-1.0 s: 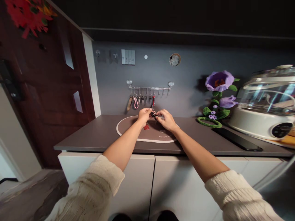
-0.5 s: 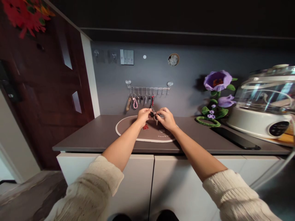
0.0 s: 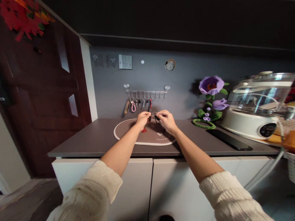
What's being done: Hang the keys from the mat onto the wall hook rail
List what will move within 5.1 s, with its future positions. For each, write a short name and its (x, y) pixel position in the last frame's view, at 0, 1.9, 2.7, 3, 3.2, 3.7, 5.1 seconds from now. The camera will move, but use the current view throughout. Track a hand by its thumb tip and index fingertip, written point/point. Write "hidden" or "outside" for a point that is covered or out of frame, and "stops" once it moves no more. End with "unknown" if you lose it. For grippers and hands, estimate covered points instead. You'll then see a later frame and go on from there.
black keys with brown strap: (153, 118) hidden (156, 105) stops
black-headed keys on ring: hidden (161, 125) (161, 125) (161, 125) (161, 125) (160, 125) (159, 117)
left hand: (151, 112)/(151, 114) (151, 116)/(151, 119) (151, 116)/(150, 119) (152, 116)/(151, 120) (152, 117)/(152, 120) (153, 120)/(153, 121) (157, 122)/(156, 120)

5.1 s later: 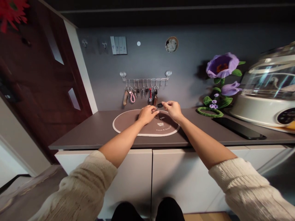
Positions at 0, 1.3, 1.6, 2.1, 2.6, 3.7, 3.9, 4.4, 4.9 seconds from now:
black-headed keys on ring: (159, 107) (155, 108) (156, 109) (159, 107) (164, 93) (162, 92) (162, 93) (163, 94) (160, 93)
left hand: (158, 112)/(157, 110) (153, 105)/(153, 106) (154, 105)/(154, 106) (155, 106)/(155, 108) (155, 108)/(155, 110) (155, 108)/(154, 112) (154, 108)/(154, 112) (154, 108)/(153, 111) (147, 102)/(149, 103)
right hand: (162, 102)/(164, 108) (158, 107)/(157, 106) (157, 107)/(158, 108) (162, 103)/(162, 105) (166, 89)/(168, 91) (163, 87)/(163, 87) (163, 88)/(163, 89) (163, 90)/(163, 92) (162, 92)/(162, 93)

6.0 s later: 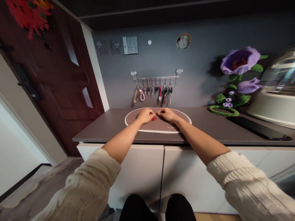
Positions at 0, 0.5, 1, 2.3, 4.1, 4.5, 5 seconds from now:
key with red tag: (154, 118) (154, 116) (154, 112) (167, 102) (176, 88) stops
left hand: (155, 115)/(154, 116) (154, 110)/(154, 113) (153, 106)/(154, 107) (154, 111)/(154, 114) (156, 112)/(155, 107) (152, 111)/(142, 92) (145, 121)/(132, 100)
right hand: (158, 114)/(158, 116) (157, 113)/(158, 113) (156, 108)/(155, 107) (169, 97)/(170, 100) unknown

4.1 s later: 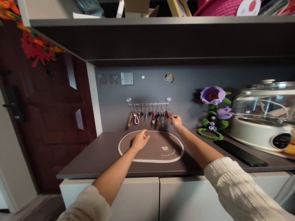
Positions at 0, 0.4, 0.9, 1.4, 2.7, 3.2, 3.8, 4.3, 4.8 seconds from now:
keychain with tan strap: (130, 120) (130, 120) (130, 120) (130, 120) (131, 113) (135, 110) hidden hidden hidden
keychain with pink loop: (136, 119) (136, 119) (136, 119) (136, 119) (139, 117) (141, 117) (132, 146) (135, 150) (137, 147)
black keys with brown strap: (158, 120) (158, 120) (158, 120) (158, 120) (160, 118) (163, 117) (163, 138) stops
black-headed keys on ring: (163, 118) (163, 118) (163, 118) (163, 118) (165, 112) (162, 109) (160, 136) stops
key with red tag: (167, 115) (167, 115) (167, 115) (167, 115) (167, 112) (165, 108) (154, 137) stops
keys with red fob: (153, 117) (153, 117) (153, 117) (153, 117) (153, 117) (153, 117) (153, 117) (154, 112) (150, 112)
left hand: (149, 136)/(148, 132) (145, 137)/(136, 119) (138, 149)/(126, 128) (133, 128)/(125, 119) (139, 110)/(132, 110) (143, 110)/(138, 107) (143, 137)/(141, 132) (145, 141)/(144, 135) (142, 131)/(141, 129)

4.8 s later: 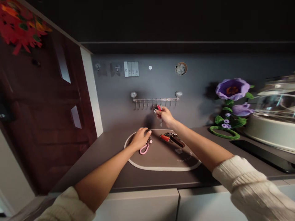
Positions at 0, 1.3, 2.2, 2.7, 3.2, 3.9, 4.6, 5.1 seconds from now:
keychain with tan strap: hidden hidden hidden hidden hidden (140, 141) (139, 142) (148, 135)
keys with red fob: (159, 109) (159, 140) stops
left hand: (150, 131)/(149, 129) (136, 130)/(136, 147) (145, 128)/(145, 129) (148, 138)/(150, 137) (145, 136)/(148, 134) (146, 128)/(147, 127) (149, 129)/(149, 128) (149, 130)/(148, 128)
right hand: (156, 110)/(158, 109) (181, 128)/(182, 146) (154, 124)/(152, 123) (153, 132)/(151, 132) (152, 132)/(149, 133) (149, 132)/(147, 132) (149, 129)/(148, 130) (150, 126)/(149, 126)

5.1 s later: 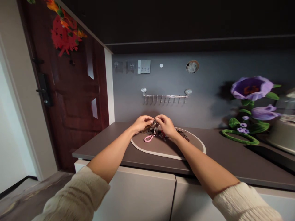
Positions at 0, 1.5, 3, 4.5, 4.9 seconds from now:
keychain with tan strap: (153, 126) (145, 110) stops
left hand: (155, 121)/(154, 121) (138, 111)/(140, 111) (138, 113)/(139, 113) (150, 132)/(151, 134) (149, 127)/(149, 131)
right hand: (156, 118)/(155, 119) (148, 102)/(149, 106) (149, 105)/(149, 106) (156, 129)/(154, 130) (155, 129)/(154, 130)

